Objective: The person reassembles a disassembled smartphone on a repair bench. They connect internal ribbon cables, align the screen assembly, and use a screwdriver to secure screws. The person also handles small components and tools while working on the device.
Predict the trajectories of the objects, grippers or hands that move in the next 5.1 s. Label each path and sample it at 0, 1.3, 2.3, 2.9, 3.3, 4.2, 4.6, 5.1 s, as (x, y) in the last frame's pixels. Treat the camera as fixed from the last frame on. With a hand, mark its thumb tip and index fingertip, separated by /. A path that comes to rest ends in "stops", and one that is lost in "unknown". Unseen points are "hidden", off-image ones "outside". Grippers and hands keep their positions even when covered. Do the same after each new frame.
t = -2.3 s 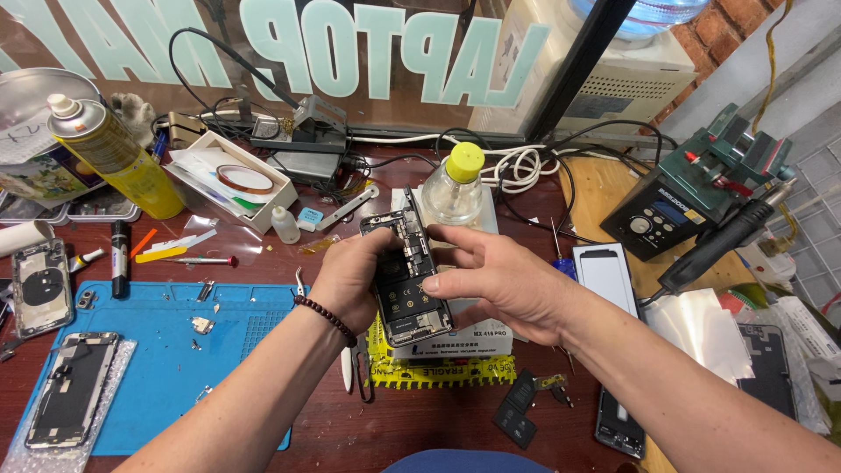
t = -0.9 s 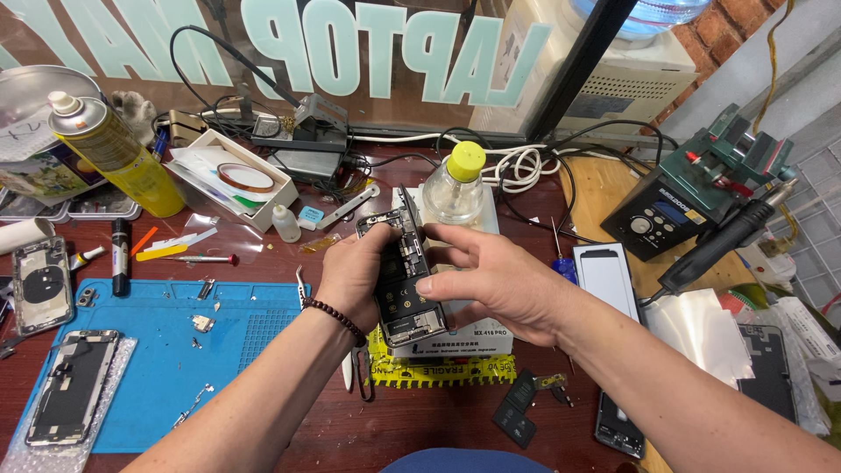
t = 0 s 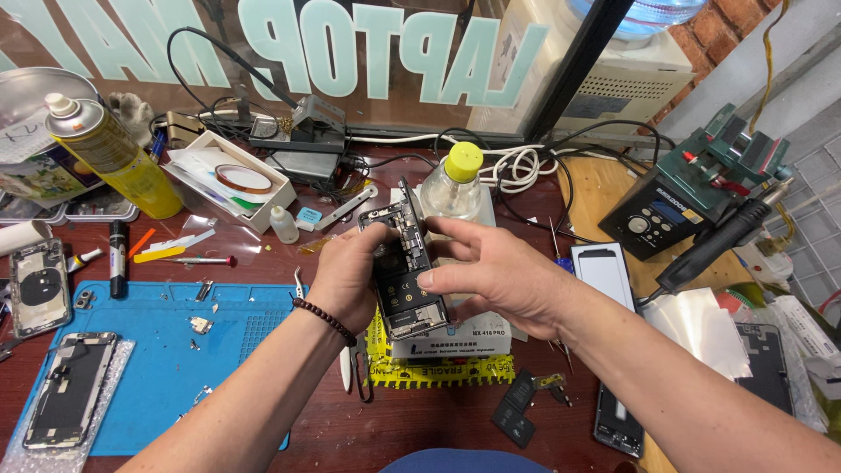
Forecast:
opened black smartphone with attached screen: (405, 272) (409, 272) (462, 262) (462, 261) (458, 265) (465, 252) stops
left hand: (391, 234)/(400, 232) (390, 236)/(395, 231) (424, 279)/(404, 265) (417, 210)/(428, 209) (421, 208)/(432, 213) (437, 202)/(441, 218) stops
right hand: (426, 281)/(412, 228) (431, 284)/(416, 230) (491, 243)/(480, 235) (485, 245)/(480, 232) (527, 234)/(532, 234) (441, 296)/(455, 266) stops

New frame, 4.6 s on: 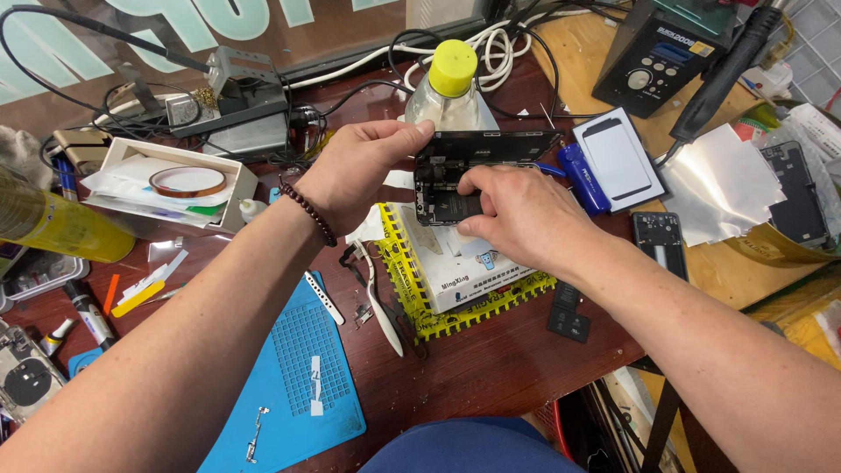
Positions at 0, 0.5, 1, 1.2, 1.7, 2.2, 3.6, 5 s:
left hand: (426, 126)/(434, 145) (422, 130)/(433, 144) (420, 155)/(430, 155) (415, 150)/(426, 153) (417, 139)/(428, 153) (424, 138)/(433, 153) (430, 131)/(438, 150) (428, 124)/(436, 149)
right hand: (465, 232)/(467, 194) (464, 231)/(468, 195) (535, 173)/(555, 180) (520, 187)/(526, 188) (460, 191)/(460, 183) (461, 189)/(460, 181) (450, 192)/(449, 187) (437, 195)/(440, 182)

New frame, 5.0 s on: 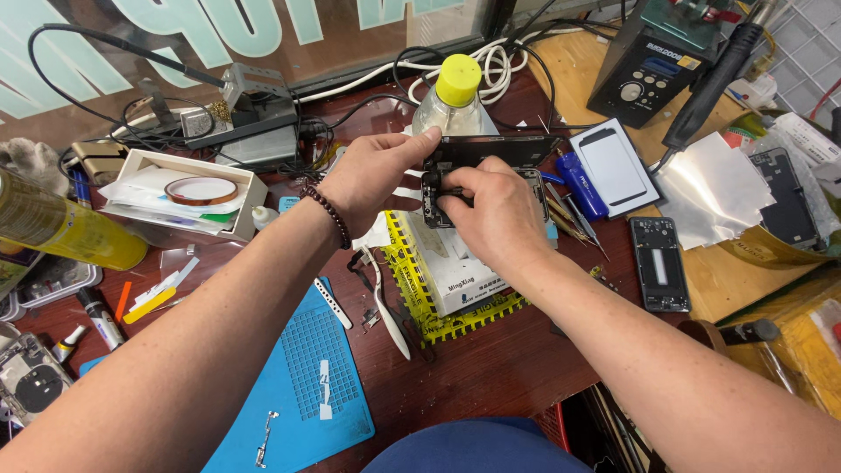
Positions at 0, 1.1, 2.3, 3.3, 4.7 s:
left hand: (435, 135)/(442, 158) (434, 136)/(441, 158) (437, 132)/(442, 156) (439, 133)/(443, 156) (436, 162)/(442, 162)
right hand: (444, 202)/(446, 190) (444, 185)/(443, 192) (452, 191)/(451, 190) (459, 188)/(452, 187) (451, 227)/(452, 197)

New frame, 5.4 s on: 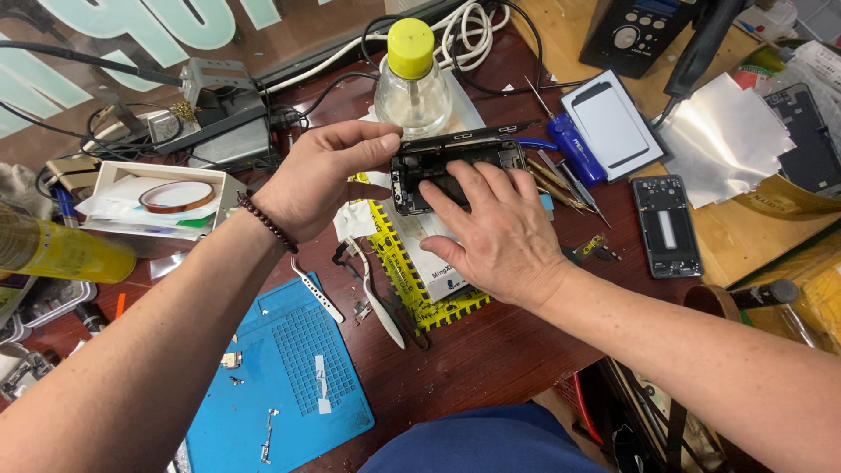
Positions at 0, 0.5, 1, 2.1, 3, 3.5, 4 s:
right hand: (428, 246)/(427, 183) (430, 234)/(427, 176) (424, 234)/(428, 179) (438, 215)/(429, 185) (433, 207)/(440, 191) (513, 117)/(543, 118) (514, 118)/(518, 99)

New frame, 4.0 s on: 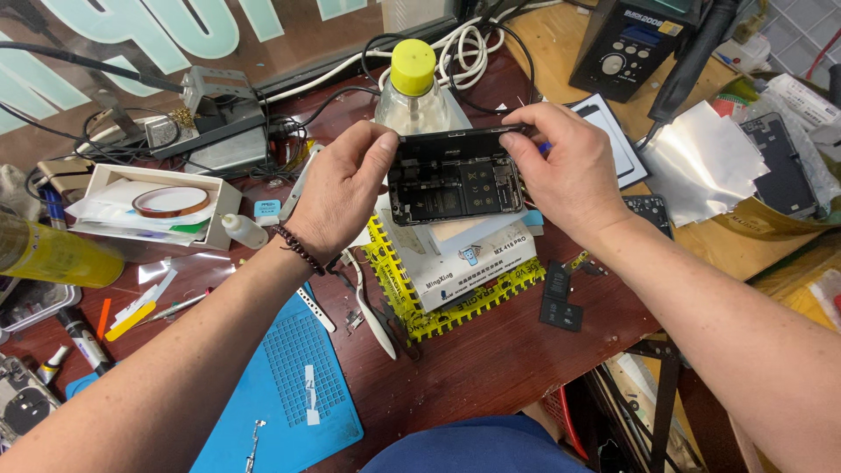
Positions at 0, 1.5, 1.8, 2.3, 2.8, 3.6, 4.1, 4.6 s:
left hand: (393, 142)/(396, 148) (398, 159)/(393, 140) (396, 161)/(395, 138) (396, 171)/(395, 141) (395, 171)/(394, 134) (393, 175)/(396, 135) stops
right hand: (508, 138)/(512, 120) (427, 180)/(425, 169) (415, 181)/(414, 177) (422, 199)/(419, 182) (420, 230)/(415, 179) (418, 224)/(417, 176) (417, 222)/(421, 167) (424, 230)/(418, 180)

